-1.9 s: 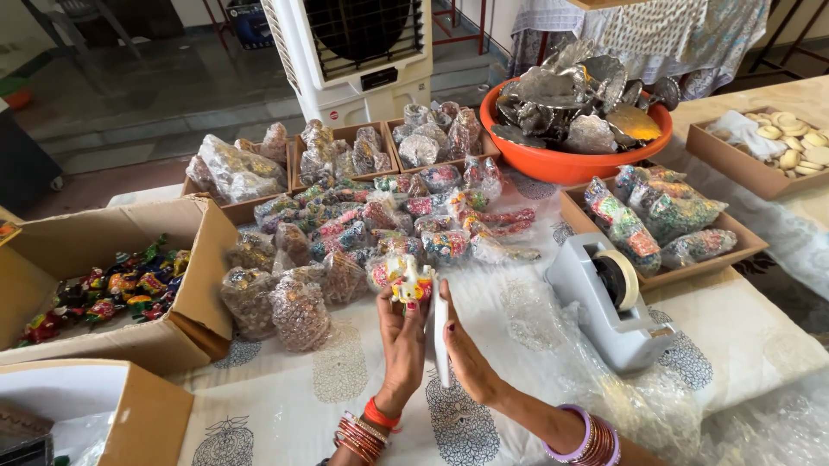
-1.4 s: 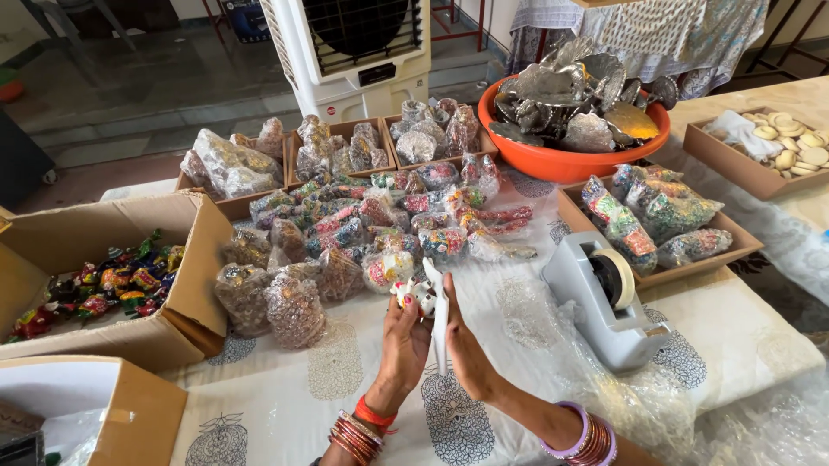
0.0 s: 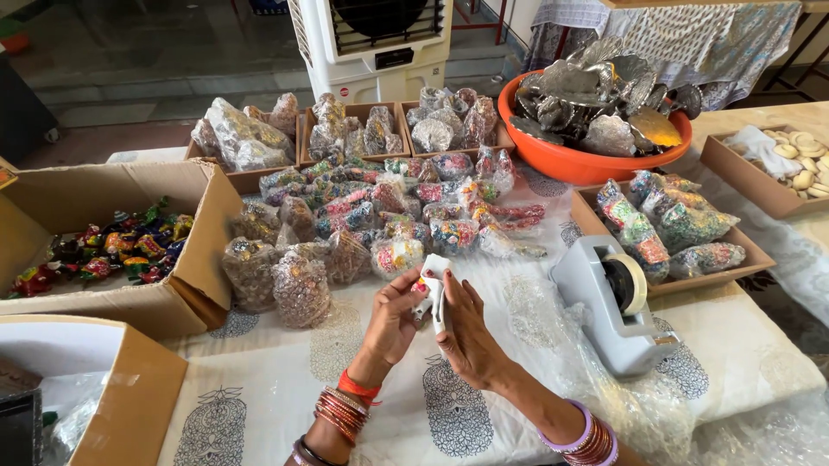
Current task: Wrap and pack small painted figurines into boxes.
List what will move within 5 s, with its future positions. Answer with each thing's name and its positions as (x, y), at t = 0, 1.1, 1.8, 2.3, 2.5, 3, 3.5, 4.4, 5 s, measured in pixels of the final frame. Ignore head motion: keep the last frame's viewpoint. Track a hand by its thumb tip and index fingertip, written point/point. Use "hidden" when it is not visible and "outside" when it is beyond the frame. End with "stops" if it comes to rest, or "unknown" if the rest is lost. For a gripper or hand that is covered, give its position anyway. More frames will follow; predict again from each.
white painted elephant figurine: (422, 291) (446, 284) (473, 310) (477, 307) (434, 282) (440, 287) (446, 292) (454, 298) (438, 290)
white wiping cloth: (437, 287) (440, 321) (482, 286) (489, 289) (439, 313) (444, 307) (457, 318) (471, 288) (461, 287)
left hand: (424, 291)/(430, 272) (439, 299)/(441, 273) (477, 322)/(474, 290) (474, 324)/(476, 291) (441, 308)/(438, 278) (440, 303)/(446, 285) (441, 305)/(444, 280) (444, 305)/(448, 282) (427, 297)/(434, 278)
right hand: (445, 334)/(455, 270) (454, 315)/(469, 260) (499, 281)/(493, 246) (499, 278)/(501, 246) (450, 315)/(467, 264) (465, 303)/(473, 259) (475, 299)/(471, 259) (484, 290)/(462, 266) (484, 291)/(462, 266)

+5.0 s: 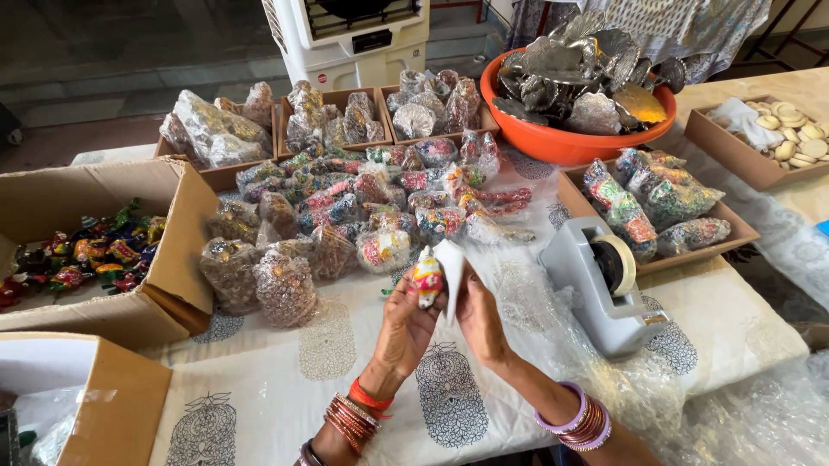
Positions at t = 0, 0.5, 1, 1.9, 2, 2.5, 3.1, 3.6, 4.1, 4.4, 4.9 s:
white painted elephant figurine: (427, 277) (453, 294) (436, 277) (423, 265) (421, 264) (414, 257) hidden hidden (442, 293) (406, 262) (401, 266)
white wiping cloth: (451, 273) (459, 264) (450, 265) (440, 271) (421, 290) (409, 297) (427, 277) (437, 268) (443, 263) (400, 302) (420, 285)
left hand: (416, 285)/(423, 265) (450, 305)/(450, 279) (432, 292)/(434, 269) (436, 293)/(442, 274) (419, 283)/(426, 267) (415, 281)/(422, 265) (427, 285)/(437, 270) (432, 288)/(440, 270) (434, 289)/(442, 270) (404, 278)/(412, 265) (410, 280)/(404, 265)
right hand: (473, 276)/(450, 252) (470, 277)/(460, 244) (455, 282)/(448, 242) (438, 300)/(446, 245) (421, 322)/(428, 263) (414, 330)/(420, 271) (428, 306)/(434, 250) (434, 296)/(439, 241) (437, 291)/(440, 238) (408, 324)/(412, 266) (422, 311)/(429, 254)

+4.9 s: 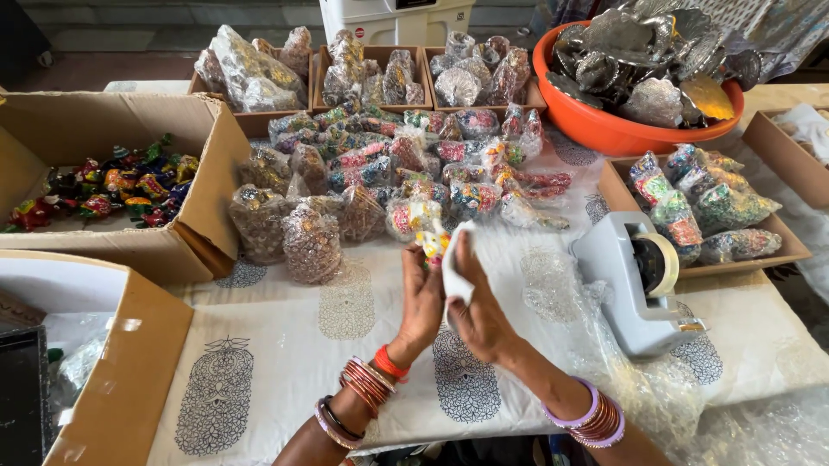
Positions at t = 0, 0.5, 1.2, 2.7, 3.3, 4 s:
white painted elephant figurine: (433, 245) (458, 258) (461, 253) (462, 265) (452, 255) (486, 280)
white wiping cloth: (455, 267) (485, 264) (482, 268) (490, 263) (479, 274) (511, 240)
left hand: (440, 260)/(436, 243) (460, 273)/(457, 244) (460, 272)/(455, 240) (473, 281)/(462, 255) (463, 274)/(454, 251) (483, 289)/(482, 261)
right hand: (454, 295)/(466, 236) (489, 278)/(491, 226) (488, 287)/(489, 233) (497, 274)/(480, 247) (485, 285)/(481, 241) (520, 253)/(498, 236)

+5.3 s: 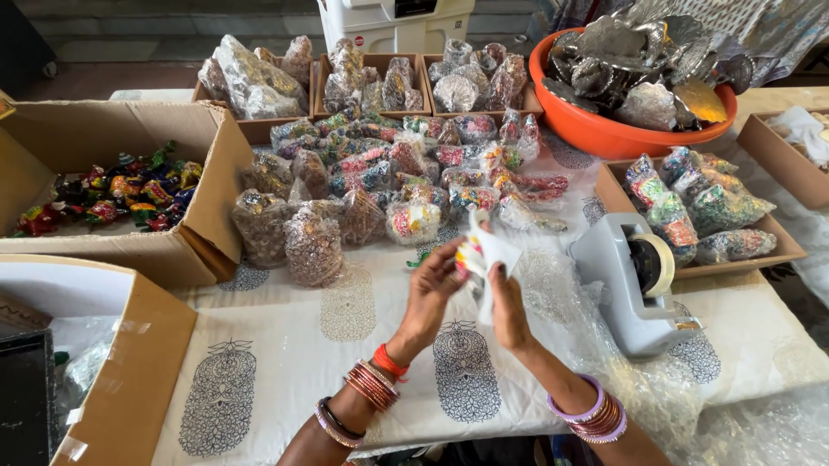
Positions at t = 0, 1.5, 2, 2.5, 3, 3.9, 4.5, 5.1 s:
white painted elephant figurine: (468, 256) (447, 246) (459, 259) (455, 269) (467, 260) (480, 286) (471, 281) (460, 277)
white wiping cloth: (492, 261) (472, 272) (477, 260) (472, 260) (487, 267) (494, 260) (475, 275) (479, 279)
left hand: (465, 274)/(462, 241) (448, 267)/(447, 239) (456, 277)/(457, 245) (462, 287)/(452, 258) (471, 290)/(463, 256) (487, 302)/(485, 266) (463, 272)/(467, 241) (456, 268)/(467, 255)
right hand: (507, 265)/(484, 259) (482, 281)/(462, 265) (476, 290)/(476, 240) (469, 290)/(470, 238) (485, 271)/(480, 232) (499, 259)/(497, 224) (485, 273)/(485, 227) (473, 277)/(488, 225)

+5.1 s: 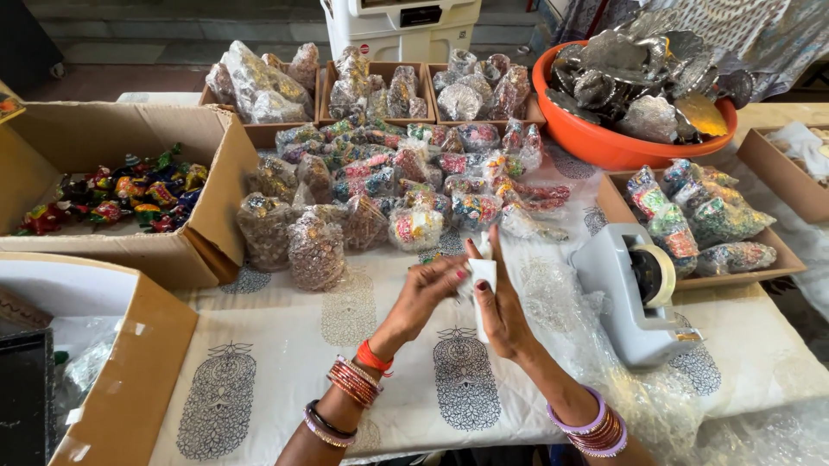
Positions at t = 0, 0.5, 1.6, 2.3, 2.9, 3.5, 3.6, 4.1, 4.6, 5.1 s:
white painted elephant figurine: (464, 282) (452, 249) (483, 275) (457, 246) (453, 261) (463, 260) (452, 256) (449, 252) (460, 250) (464, 263)
white wiping cloth: (483, 285) (478, 289) (503, 264) (455, 281) (476, 265) (487, 267) (462, 279) (452, 284) (462, 280) (469, 268)
left hand: (459, 274)/(471, 261) (426, 245)/(449, 231) (479, 284)/(480, 268) (453, 271)/(451, 253) (458, 273)/(454, 250) (464, 277)/(452, 247) (456, 275)/(442, 242) (455, 277)/(442, 246) (464, 286)/(459, 249) (458, 274)/(465, 256)
right hand: (477, 283)/(493, 231) (478, 286)/(477, 239) (500, 260)/(502, 222) (456, 292)/(459, 246) (466, 280)/(473, 232) (487, 269)/(496, 228) (462, 292)/(479, 241) (454, 299)/(464, 245) (462, 290)/(464, 244) (462, 284)/(466, 240)

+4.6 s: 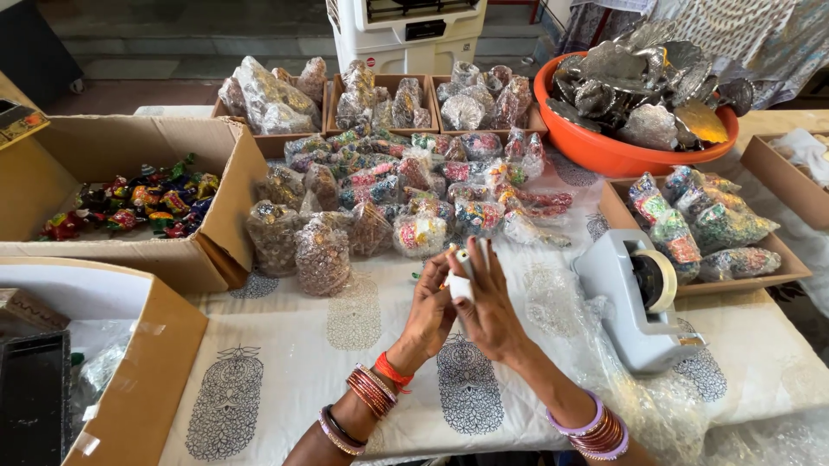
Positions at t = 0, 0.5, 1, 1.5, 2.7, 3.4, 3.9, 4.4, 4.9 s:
white painted elephant figurine: (459, 256) (463, 268) (467, 280) (471, 292) (452, 268) (480, 293) (485, 296) (484, 296) (412, 245)
white wiping cloth: (460, 285) (467, 272) (465, 292) (487, 290) (463, 305) (500, 271) (500, 270) (504, 273) (490, 293)
left hand: (463, 291)/(458, 255) (457, 280)/(464, 262) (447, 273)/(453, 268) (466, 287)/(475, 275) (452, 276)/(454, 265) (473, 287)/(483, 274) (481, 291)/(490, 279) (474, 288)/(487, 278) (410, 252)/(414, 248)
right hand: (460, 294)/(461, 249) (461, 288)/(463, 246) (467, 294)/(469, 247) (492, 277)/(488, 241) (480, 291)/(479, 251) (495, 272)/(503, 230) (511, 256)/(504, 232) (513, 250)/(492, 237) (498, 250)/(483, 239)

